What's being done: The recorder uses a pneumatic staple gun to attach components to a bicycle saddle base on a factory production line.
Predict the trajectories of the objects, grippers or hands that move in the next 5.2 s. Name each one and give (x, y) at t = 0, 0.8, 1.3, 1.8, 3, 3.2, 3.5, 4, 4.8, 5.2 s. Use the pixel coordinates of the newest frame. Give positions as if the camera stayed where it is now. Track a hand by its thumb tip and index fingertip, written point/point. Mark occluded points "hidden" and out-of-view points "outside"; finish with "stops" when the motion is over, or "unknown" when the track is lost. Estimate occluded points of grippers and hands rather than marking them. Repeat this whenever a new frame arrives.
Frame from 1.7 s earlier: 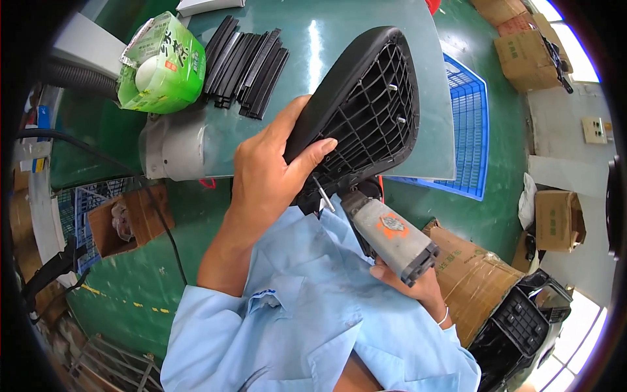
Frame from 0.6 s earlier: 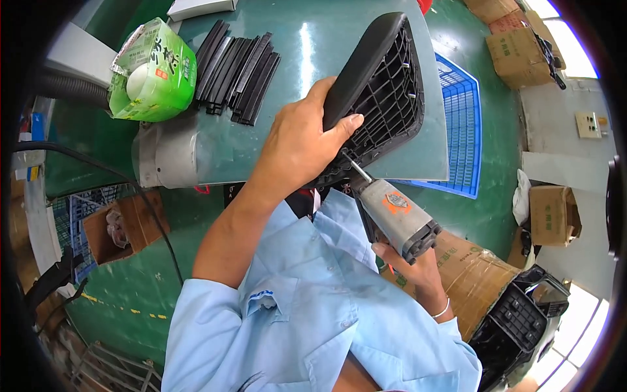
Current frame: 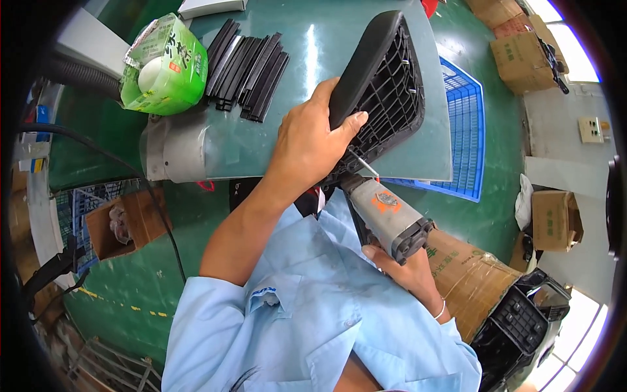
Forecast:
black bicycle saddle: (380, 96) (346, 86) (345, 86) (365, 95) (305, 65) (302, 65) (304, 64) (304, 65) (301, 74) (301, 120)
grey pneumatic staple gun: (386, 216) (384, 218) (378, 216) (375, 222) (396, 193) (406, 200) (401, 194) (409, 193) (433, 150) (418, 90)
left hand: (362, 116)/(336, 85) (335, 110)/(312, 93) (338, 123)/(306, 97) (351, 113)/(346, 93) (322, 119)/(305, 99) (318, 119)/(302, 100) (326, 124)/(311, 109) (318, 118)/(302, 99) (276, 121)/(272, 98) (236, 158)/(244, 118)
right hand: (363, 254)/(372, 231) (364, 259)/(373, 251) (364, 256)/(367, 236) (364, 260)/(368, 228) (379, 235)/(383, 220) (386, 239)/(394, 232) (379, 232)/(384, 225) (390, 233)/(396, 221) (433, 183)/(444, 146) (396, 108)/(415, 74)

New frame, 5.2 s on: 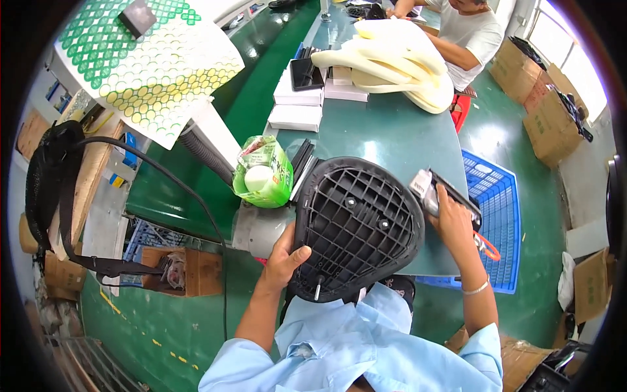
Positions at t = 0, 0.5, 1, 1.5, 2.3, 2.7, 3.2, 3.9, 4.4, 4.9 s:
black bicycle saddle: (353, 227) (373, 230) (372, 231) (370, 223) (372, 224) (378, 232) (372, 228) stops
left hand: (306, 248)/(313, 221) (346, 235)/(343, 210) (350, 238)/(347, 209) (317, 172)/(320, 169) (196, 129)/(174, 119) (243, 73)/(212, 65) (217, 38)/(211, 31) (208, 30)/(200, 27) (208, 31)/(203, 31) (210, 80)/(209, 70)
right hand: (427, 216)/(441, 186) (428, 203)/(433, 197) (402, 221)/(405, 213) (403, 207)/(408, 206) (415, 214)/(420, 202) (402, 181)/(407, 174) (291, 45)/(296, 40) (215, 11)/(220, 5) (212, 10)/(213, 3) (311, 84)/(312, 72)

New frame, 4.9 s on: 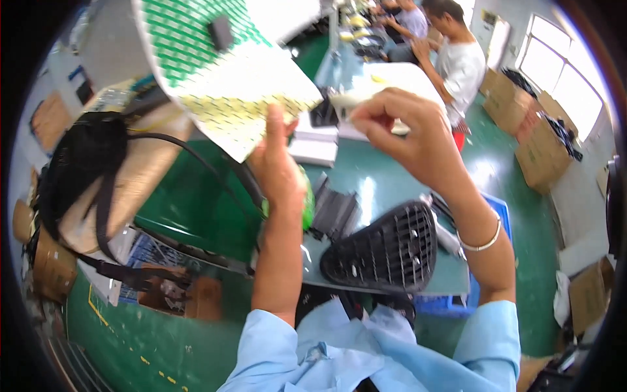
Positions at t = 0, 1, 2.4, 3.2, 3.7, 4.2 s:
black bicycle saddle: (386, 250) (377, 247) (379, 248) (395, 250) (256, 305) (187, 219)
left hand: (273, 109)/(262, 98) (297, 240)/(312, 235) (310, 245)/(320, 242) (370, 228)/(360, 219) (209, 289)/(218, 283) (163, 232)/(171, 230)
right hand: (365, 129)/(364, 120) (384, 246)/(386, 246) (393, 255)/(381, 241) (452, 258)/(450, 245) (439, 242)/(438, 231) (424, 238)/(421, 227)

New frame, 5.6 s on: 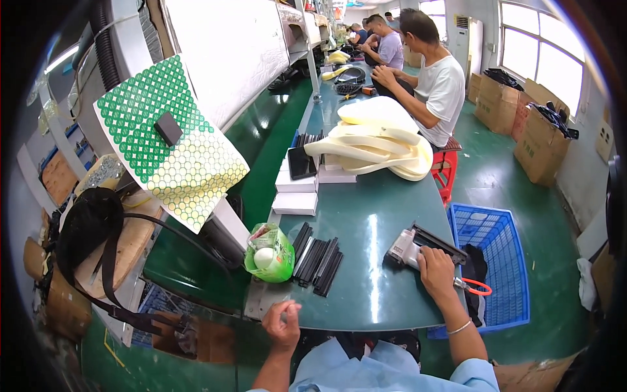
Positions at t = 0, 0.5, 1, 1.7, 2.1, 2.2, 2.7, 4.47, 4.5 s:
left hand: (292, 304)/(292, 303) (388, 246)/(385, 242) (365, 229)/(368, 227) (360, 230)/(358, 226) stops
right hand: (422, 256)/(425, 251) (422, 234)/(424, 235) (373, 236)/(373, 231) (366, 250)/(365, 242) (363, 253)/(364, 242) (362, 253)/(364, 241) (363, 251)/(367, 247) (363, 253)/(364, 249) (362, 254)/(363, 250)

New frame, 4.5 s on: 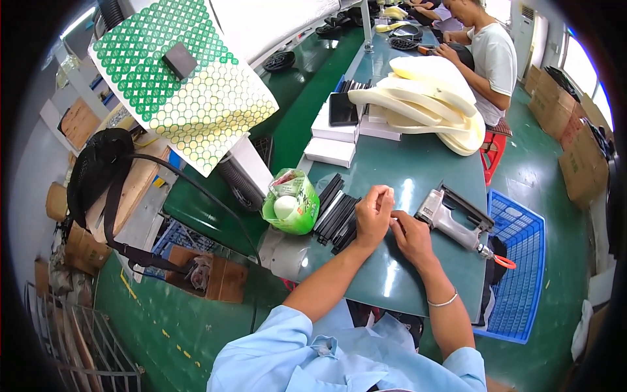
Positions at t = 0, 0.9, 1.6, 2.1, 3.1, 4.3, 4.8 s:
thin black strip: hidden hidden hidden (374, 188) (390, 204) (383, 196) (397, 205)
left hand: (391, 193)/(390, 193) (361, 235)/(351, 208) (367, 217)/(361, 199) (364, 199)/(361, 195) (384, 212)/(381, 210) (374, 208)/(369, 207) (383, 218)/(380, 216)

